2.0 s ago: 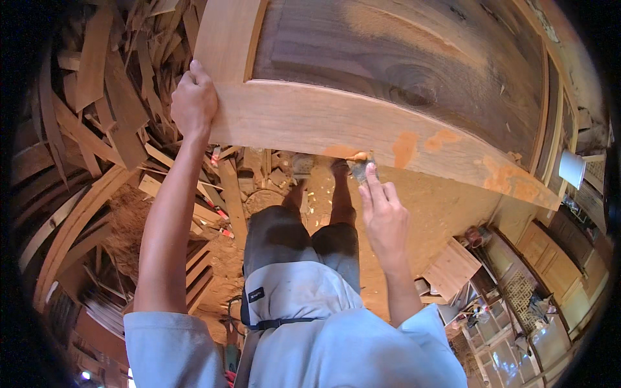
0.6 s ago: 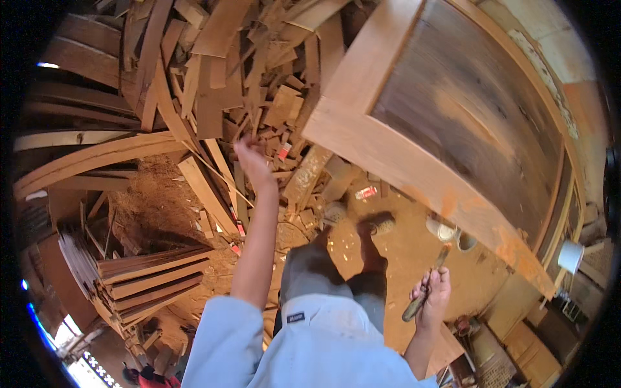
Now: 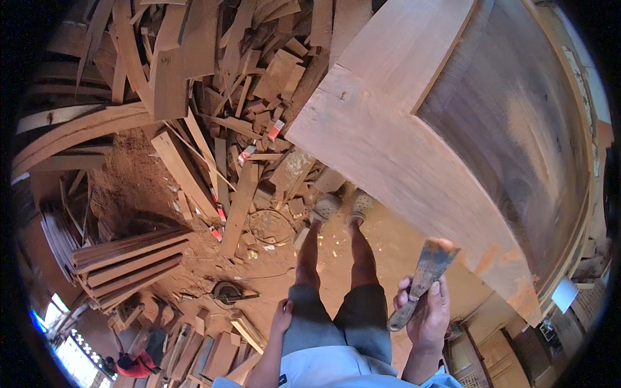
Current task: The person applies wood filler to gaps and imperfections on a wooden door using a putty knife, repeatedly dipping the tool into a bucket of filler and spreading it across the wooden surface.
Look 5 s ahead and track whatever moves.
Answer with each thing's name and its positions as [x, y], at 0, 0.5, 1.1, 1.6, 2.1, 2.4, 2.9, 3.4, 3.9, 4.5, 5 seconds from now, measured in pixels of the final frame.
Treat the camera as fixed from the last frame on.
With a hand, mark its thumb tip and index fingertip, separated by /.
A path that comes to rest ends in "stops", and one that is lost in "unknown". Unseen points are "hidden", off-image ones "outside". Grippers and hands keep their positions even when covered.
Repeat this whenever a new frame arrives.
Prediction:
metal putty knife: [421, 283] [416, 195] [470, 185] [431, 174] [394, 157] [464, 210] [360, 114] [364, 103] [416, 72] [394, 60] [423, 136]
left hand: [289, 303]/[286, 301] [309, 288]/[308, 283] [332, 294]/[333, 289] [321, 293]/[325, 289] [319, 283]/[321, 278] [323, 280]/[326, 276] [323, 283]/[325, 280] [328, 278]/[329, 275] stops
right hand: [434, 283]/[424, 272] [428, 223]/[414, 181] [473, 208]/[455, 179] [448, 187]/[435, 171] [404, 170]/[392, 153] [468, 218]/[456, 198] [381, 130]/[362, 102] [395, 123]/[371, 100] [434, 90]/[405, 70] [409, 89]/[392, 65] [429, 147]/[413, 124]

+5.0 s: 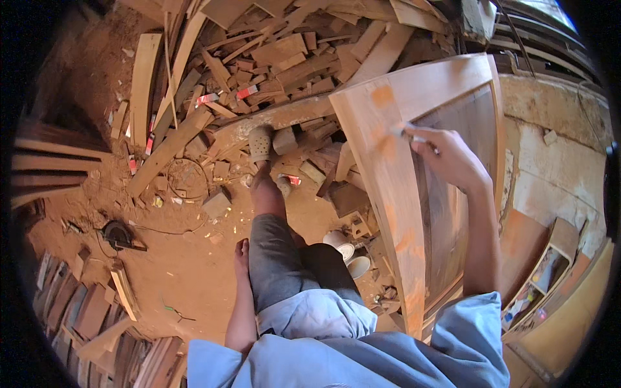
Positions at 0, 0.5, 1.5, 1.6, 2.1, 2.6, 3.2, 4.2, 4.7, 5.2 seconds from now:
metal putty knife: [413, 137] [403, 136] [405, 130] [393, 108] [384, 97] [404, 105] [402, 117] [397, 107] [393, 110] [432, 121]
left hand: [245, 239]/[245, 239] [242, 241]/[243, 240] [239, 238]/[240, 237] [238, 239]/[240, 239] [241, 247]/[243, 246] [245, 240]/[246, 240] [243, 237]/[244, 237] [238, 234]/[239, 234] [236, 235]/[237, 236] [232, 224]/[234, 222]
right hand: [416, 142]/[408, 130] [402, 140]/[398, 127] [407, 142]/[398, 118] [399, 121]/[385, 99] [394, 108]/[377, 95] [407, 117]/[401, 95] [406, 129]/[390, 107] [400, 118]/[400, 94] [391, 126]/[391, 97] [431, 127]/[429, 113]

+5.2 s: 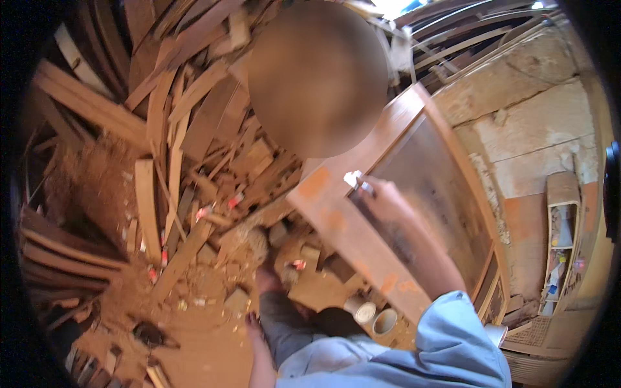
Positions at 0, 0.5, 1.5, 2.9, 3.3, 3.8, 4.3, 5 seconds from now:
metal putty knife: [363, 185] [335, 170] [345, 184] [354, 194] [331, 173] [363, 158] [334, 190] [340, 176]
left hand: [251, 312]/[252, 311] [254, 317]/[256, 316] [255, 312]/[256, 310] [258, 318]/[260, 317] [255, 328]/[258, 326] [261, 324]/[264, 322] [254, 327]/[257, 325] [255, 331]/[258, 329]
right hand: [363, 191]/[360, 180] [336, 173]/[332, 167] [346, 192]/[340, 186] [356, 199]/[350, 189] [336, 180]/[318, 174] [363, 164]/[349, 158] [339, 197]/[333, 181] [345, 182]/[331, 172]

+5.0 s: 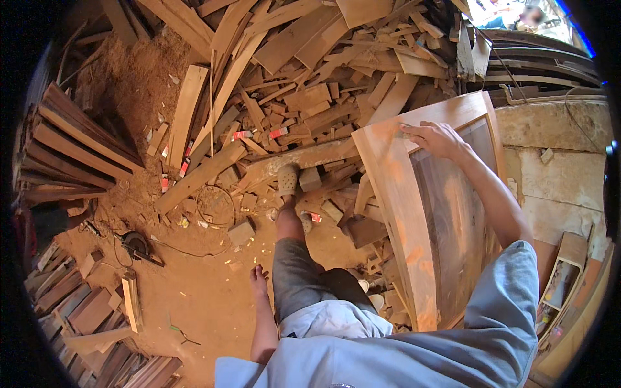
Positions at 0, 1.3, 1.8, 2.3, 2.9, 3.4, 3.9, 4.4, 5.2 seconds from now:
metal putty knife: [411, 134] [412, 136] [399, 145] [422, 176] [404, 159] [409, 148] [396, 147] [399, 145] [401, 162]
left hand: [256, 266]/[259, 265] [255, 269]/[259, 268] [253, 268]/[256, 268] [258, 261]/[261, 260] [260, 258]/[262, 258] [256, 253]/[258, 253] [261, 250]/[262, 250] [257, 251]/[260, 250] [255, 255]/[258, 255]
right hand: [414, 140]/[403, 127] [415, 141]/[401, 128] [401, 152]/[400, 135] [420, 164]/[417, 171] [400, 147]/[404, 162] [407, 138]/[402, 149] [398, 161]/[396, 141] [402, 157]/[400, 139] [400, 155]/[401, 168]

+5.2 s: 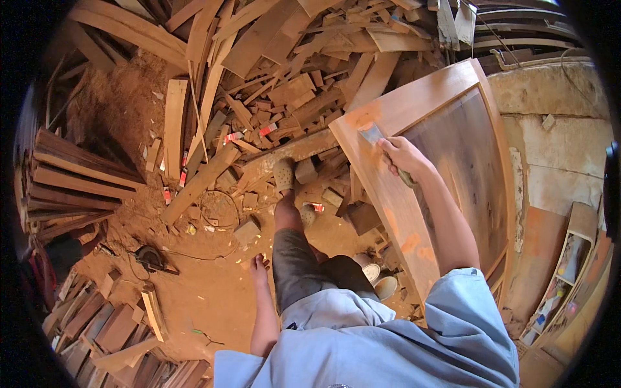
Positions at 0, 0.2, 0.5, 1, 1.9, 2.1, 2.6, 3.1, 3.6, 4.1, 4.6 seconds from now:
metal putty knife: [383, 148] [381, 142] [387, 143] [381, 129] [402, 126] [414, 168] [334, 263] [357, 290] [287, 306] [319, 310] [335, 295]
left hand: [256, 255]/[260, 254] [259, 255]/[263, 253] [257, 250]/[261, 248] [256, 254]/[260, 253] [254, 252]/[256, 250] [251, 252]/[253, 250] [263, 247]/[263, 244] [239, 269]/[242, 263] [253, 300]/[255, 296] [246, 299]/[250, 295] [253, 300]/[256, 296]
right hand: [381, 141]/[384, 155] [377, 132]/[383, 149] [387, 134]/[386, 149] [376, 122]/[379, 139] [401, 107]/[396, 125] [417, 152]/[410, 167] [335, 250]/[329, 257] [359, 278]/[350, 284] [284, 299]/[270, 296] [327, 302]/[316, 307] [339, 296]/[326, 278]

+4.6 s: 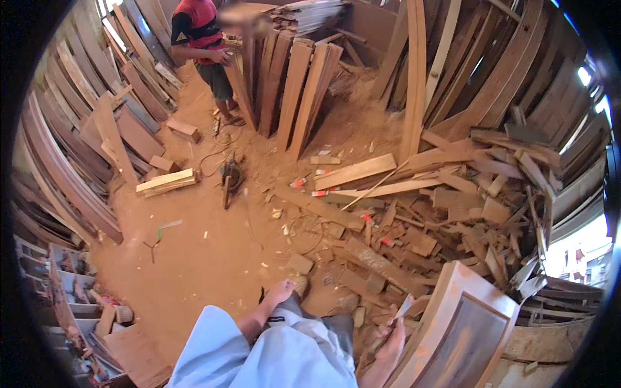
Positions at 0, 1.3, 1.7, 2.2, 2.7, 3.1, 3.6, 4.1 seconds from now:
metal putty knife: [393, 322] [450, 296] [453, 293] [448, 293] [459, 299] [467, 303] [475, 318] [465, 282]
left hand: [299, 286]/[297, 288] [388, 327]/[370, 328] [403, 332]/[388, 332] [408, 336]/[395, 328] [399, 343]/[389, 336] [378, 312]/[372, 312] [345, 304]/[342, 307] [331, 306]/[326, 307]
right hand: [403, 320]/[398, 310] [461, 284]/[451, 278] [462, 286]/[454, 280] [459, 283]/[449, 277] [473, 286]/[463, 286] [479, 293]/[466, 300] [481, 314]/[479, 308] [463, 286]/[466, 281]

